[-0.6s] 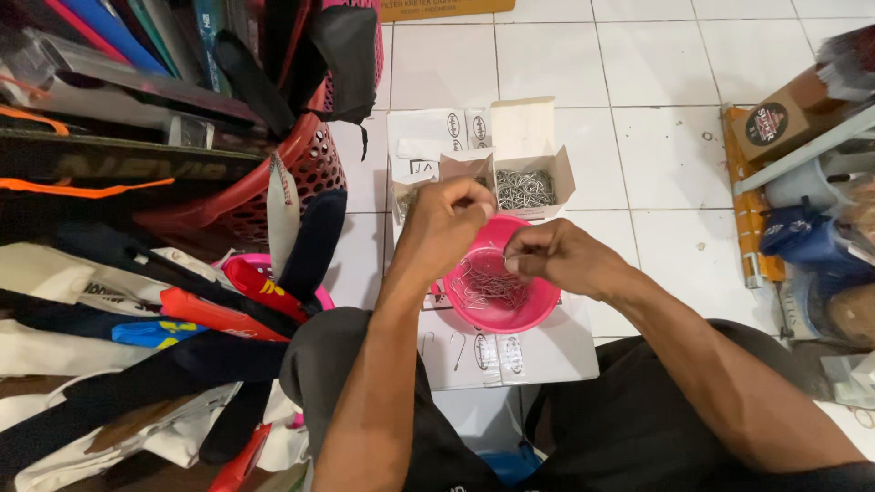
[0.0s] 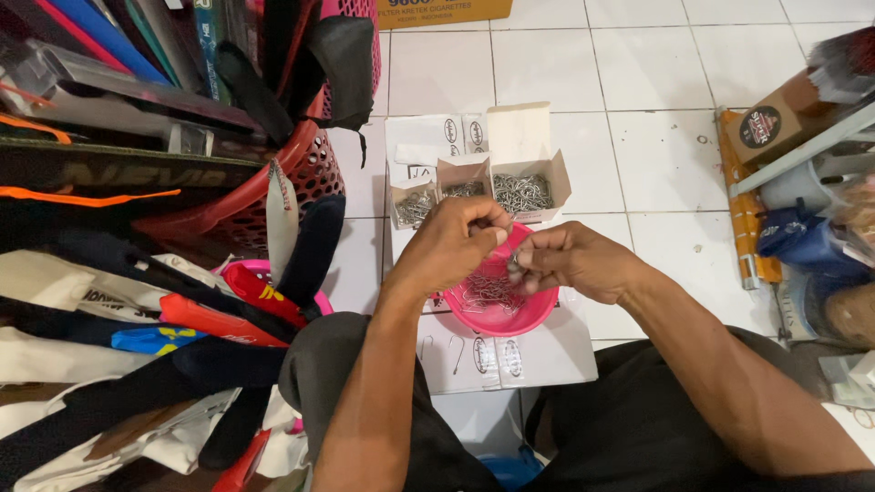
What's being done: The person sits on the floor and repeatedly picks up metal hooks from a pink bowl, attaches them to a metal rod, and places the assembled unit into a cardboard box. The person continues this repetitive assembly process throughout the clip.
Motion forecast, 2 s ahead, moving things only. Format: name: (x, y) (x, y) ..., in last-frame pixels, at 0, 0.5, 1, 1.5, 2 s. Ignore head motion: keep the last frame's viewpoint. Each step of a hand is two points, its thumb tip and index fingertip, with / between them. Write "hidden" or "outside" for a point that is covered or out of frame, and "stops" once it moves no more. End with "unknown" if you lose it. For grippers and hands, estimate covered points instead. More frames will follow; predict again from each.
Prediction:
thin metal hook: (515, 265) (501, 265) (505, 249) (510, 223) (510, 221)
left hand: (501, 230)/(509, 233) (495, 237)/(503, 242) (491, 231)/(502, 226) (506, 215)/(509, 207) (508, 214)/(508, 204)
right hand: (519, 260)/(515, 269) (506, 274)/(499, 272) (508, 266)/(504, 270) (512, 229)/(512, 229) (512, 225)/(508, 225)

